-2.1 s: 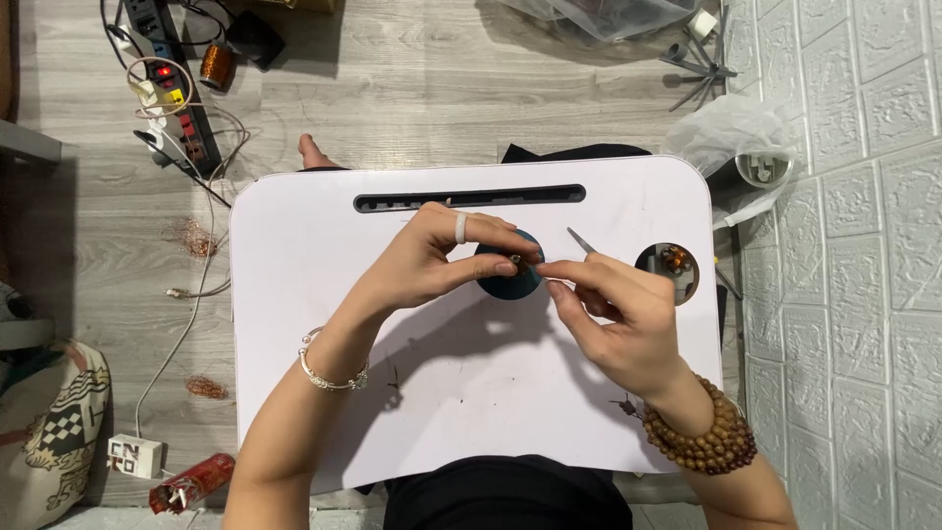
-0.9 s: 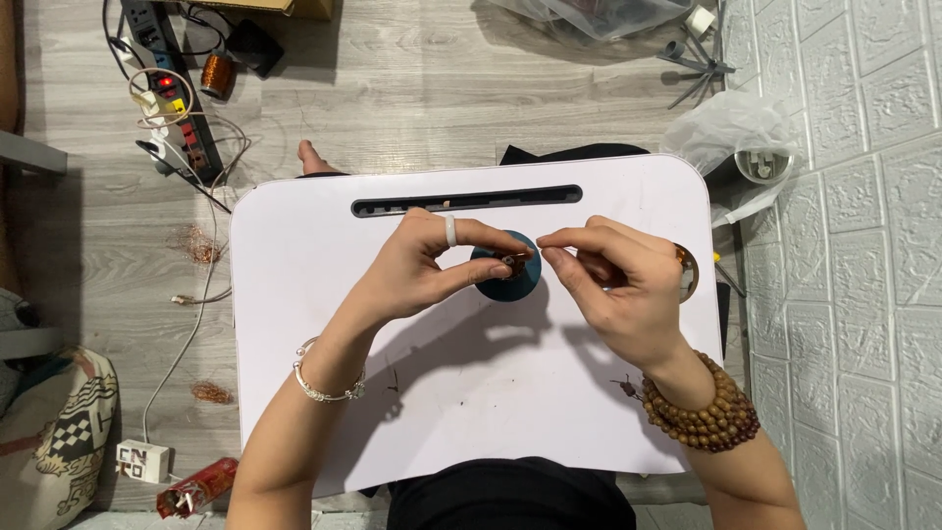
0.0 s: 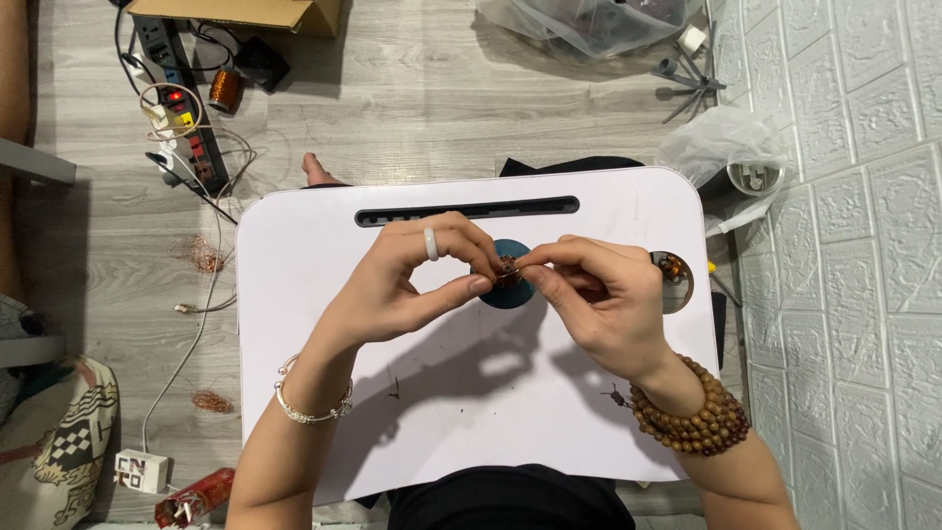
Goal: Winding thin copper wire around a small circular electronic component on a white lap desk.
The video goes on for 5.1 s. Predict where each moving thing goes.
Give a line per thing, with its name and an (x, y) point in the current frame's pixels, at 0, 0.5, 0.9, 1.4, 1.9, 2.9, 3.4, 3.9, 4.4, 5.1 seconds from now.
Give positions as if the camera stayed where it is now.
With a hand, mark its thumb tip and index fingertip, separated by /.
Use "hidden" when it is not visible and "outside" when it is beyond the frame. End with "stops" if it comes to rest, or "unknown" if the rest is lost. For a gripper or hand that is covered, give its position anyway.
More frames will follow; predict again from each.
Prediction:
thin copper wire strand: (514, 269) (538, 252) (516, 269) (518, 272) (511, 278) (553, 249) (549, 249) (558, 264) (536, 265) (528, 269)
left hand: (492, 280)/(492, 283) (447, 247)/(453, 240) (497, 262)/(505, 267) (491, 261)/(492, 269) (507, 274)/(500, 270) (346, 195)/(338, 186) (486, 267)/(497, 254) (489, 276)/(503, 258) (493, 279)/(509, 260) (492, 289)/(505, 271)
right hand: (526, 266)/(518, 270) (569, 241)/(564, 241) (526, 277)/(521, 274) (532, 271)/(523, 281) (517, 293)/(505, 288) (605, 238)/(595, 235) (585, 256)/(574, 270) (596, 275)/(582, 286) (543, 279)/(523, 247) (540, 273)/(529, 263)

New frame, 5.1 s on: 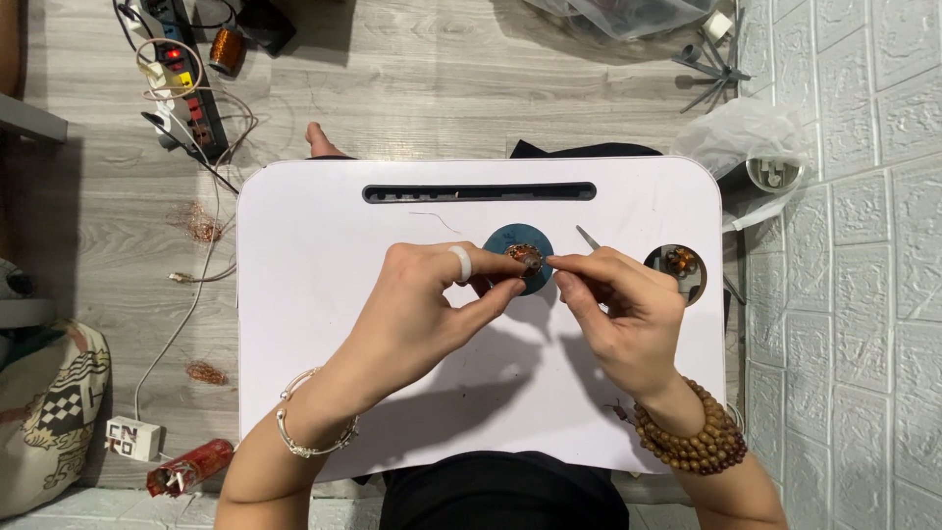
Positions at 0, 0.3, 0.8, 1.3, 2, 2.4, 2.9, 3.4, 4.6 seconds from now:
thin copper wire strand: (548, 265) (543, 269) (538, 271) (546, 272) (553, 274) (561, 279) (563, 284) (567, 280) (560, 288)
left hand: (510, 285)/(526, 267) (523, 291)/(532, 270) (524, 280)/(535, 268) (535, 264)/(547, 249) (542, 275)/(552, 260) (538, 273)/(548, 264) (543, 280)/(553, 271) (542, 293)/(552, 285) (528, 268)/(538, 261)
right hand: (560, 270)/(549, 259) (549, 277)/(543, 263) (543, 277)/(536, 263) (552, 279)/(545, 266) (567, 276)/(554, 274) (584, 277)/(568, 280) (583, 280)/(569, 288) (587, 271)/(574, 282) (583, 301)/(567, 303)

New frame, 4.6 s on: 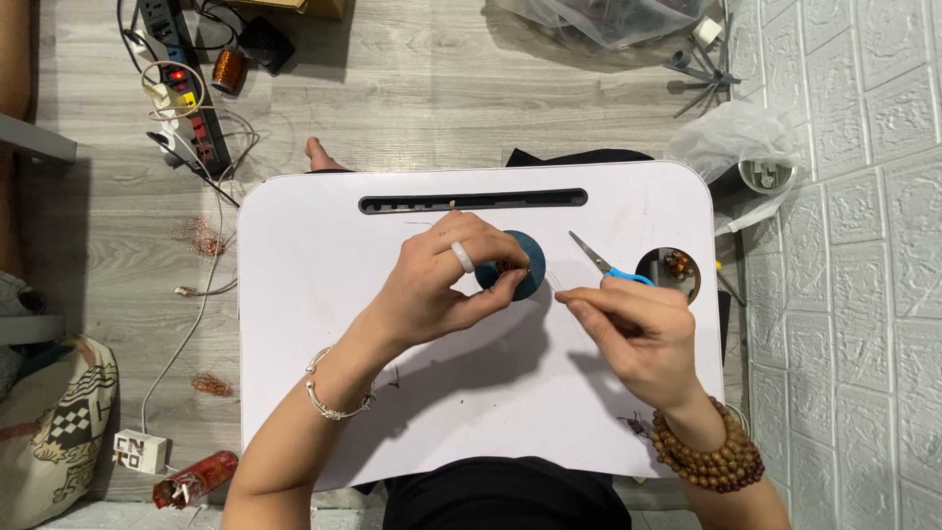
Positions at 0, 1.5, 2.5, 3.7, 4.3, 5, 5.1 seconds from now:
small copper-wound motor armature: (512, 266) (510, 270) (492, 248) (478, 247) (482, 252) (486, 253) (489, 253)
thin copper wire strand: (553, 289) (554, 292) (558, 290) (583, 293) stops
black smartphone: hidden hidden (780, 319) (780, 319) (695, 315) (693, 306) (694, 305)
left hand: (518, 269)/(527, 262) (515, 274)/(523, 268) (452, 260)/(465, 234) (427, 255)/(441, 247) (434, 261)/(448, 250) (440, 264)/(453, 251) (444, 267)/(456, 252)
right hand: (574, 300)/(559, 303) (582, 305)/(565, 303) (531, 309)/(529, 295) (656, 324)/(668, 282) (675, 344)/(706, 331) (664, 331)/(710, 315) (662, 330)/(712, 318)

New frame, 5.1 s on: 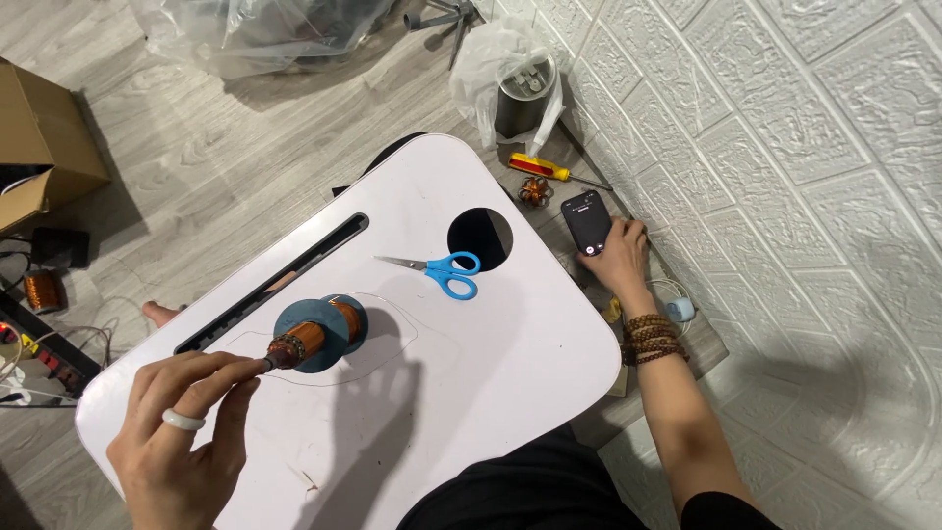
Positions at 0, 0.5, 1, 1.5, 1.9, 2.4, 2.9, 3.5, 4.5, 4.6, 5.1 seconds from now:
small copper-wound motor armature: (294, 346) (296, 344) (274, 367) (267, 370) (269, 371) (268, 375) (268, 375) (266, 369) (260, 377) (266, 377) (269, 376)
thin copper wire strand: (349, 380) (349, 380) (349, 380) (349, 380) (349, 380) (349, 380) (349, 380) (349, 380) (349, 380) (349, 380) (274, 359)
black smartphone: (587, 222) (610, 203) (534, 309) (538, 328) (464, 376) (542, 337) (612, 295) (607, 231) hidden hidden hidden
left hand: (255, 389)/(248, 374) (258, 384)/(256, 368) (283, 385)/(271, 366) (275, 389)/(264, 370) (277, 391)/(266, 372) (276, 389)/(266, 373) (278, 389)/(263, 377) (279, 389)/(264, 377) (264, 384)/(248, 354) (270, 386)/(249, 351) (260, 370)/(262, 359)
right hand: (580, 258)/(615, 220) (592, 264)/(617, 183) (562, 355)/(559, 267) (546, 376)/(582, 297) (399, 392)/(372, 336) (516, 360)/(551, 247) (582, 314)/(626, 213) (605, 231)/(620, 209) (484, 260)/(462, 243) (364, 357)/(332, 313) (302, 355)/(286, 355)

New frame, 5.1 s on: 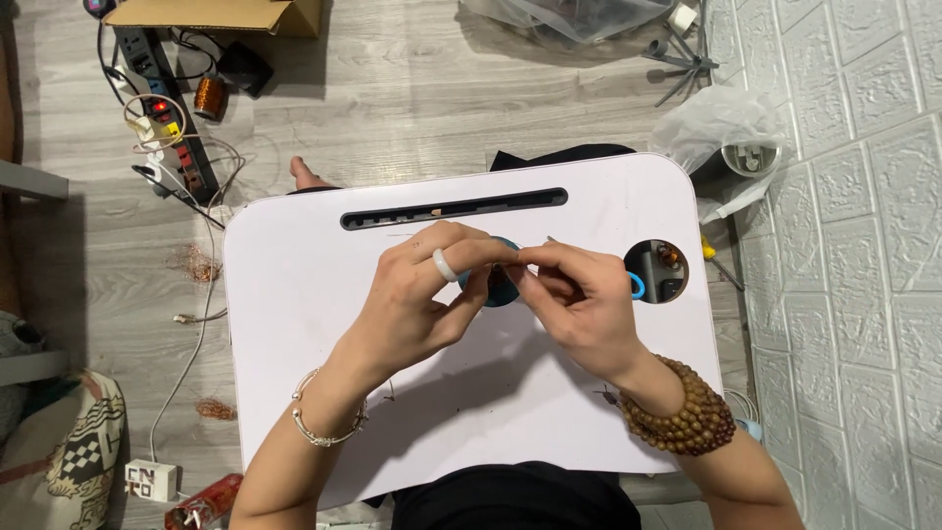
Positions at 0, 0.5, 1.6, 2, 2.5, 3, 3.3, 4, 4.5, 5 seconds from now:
thin copper wire strand: (518, 262) (503, 268) (491, 268) (501, 265) (498, 266) (503, 268) (503, 266) (510, 264) (514, 267) (521, 248)
left hand: (482, 265)/(515, 256) (479, 267)/(512, 261) (487, 267)/(495, 260) (501, 282)/(506, 273) (494, 266)/(500, 259) (491, 272)/(500, 267) (497, 271)/(503, 264) (497, 270)/(504, 266) stops
right hand: (512, 271)/(501, 264) (505, 275)/(500, 262) (507, 268)/(501, 258) (510, 266)/(508, 258) (515, 263)/(510, 256) (524, 266)/(520, 261) stops

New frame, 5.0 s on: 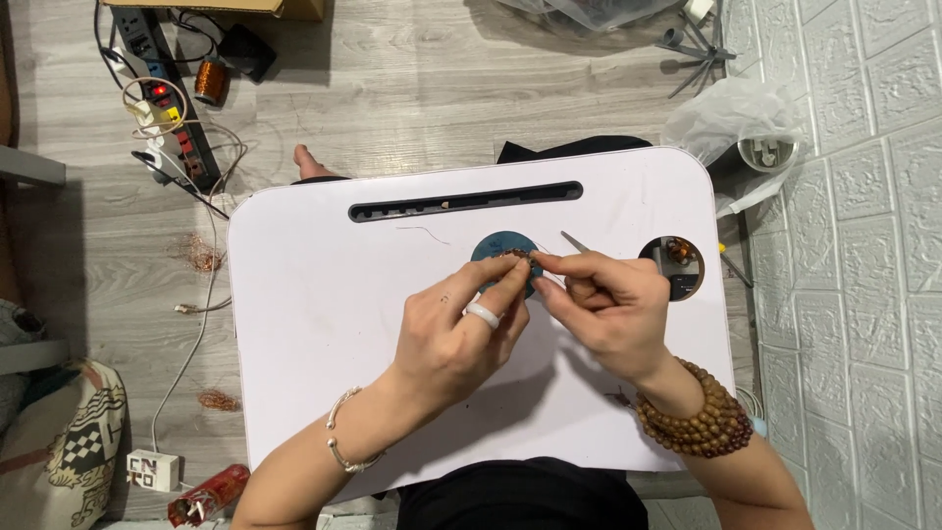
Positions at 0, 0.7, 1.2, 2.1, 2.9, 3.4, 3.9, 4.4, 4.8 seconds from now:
thin copper wire strand: (542, 250) (549, 253) (548, 247) (548, 244) (571, 258) (585, 258) (576, 255) (560, 276) (515, 321)
left hand: (512, 278)/(528, 265) (480, 305)/(526, 283) (480, 303)/(526, 280) (513, 279)/(532, 266) (512, 264)/(523, 257) (512, 258)/(528, 250) (516, 266)/(532, 249) (498, 259)/(514, 256) (501, 265)/(514, 264)
right hand: (538, 281)/(536, 263) (531, 293)/(535, 275) (533, 292)/(536, 271) (535, 275)/(531, 270) (525, 293)/(512, 281) (529, 295)/(510, 271) (518, 298)/(502, 268) (497, 328)/(481, 304) (522, 289)/(518, 259)

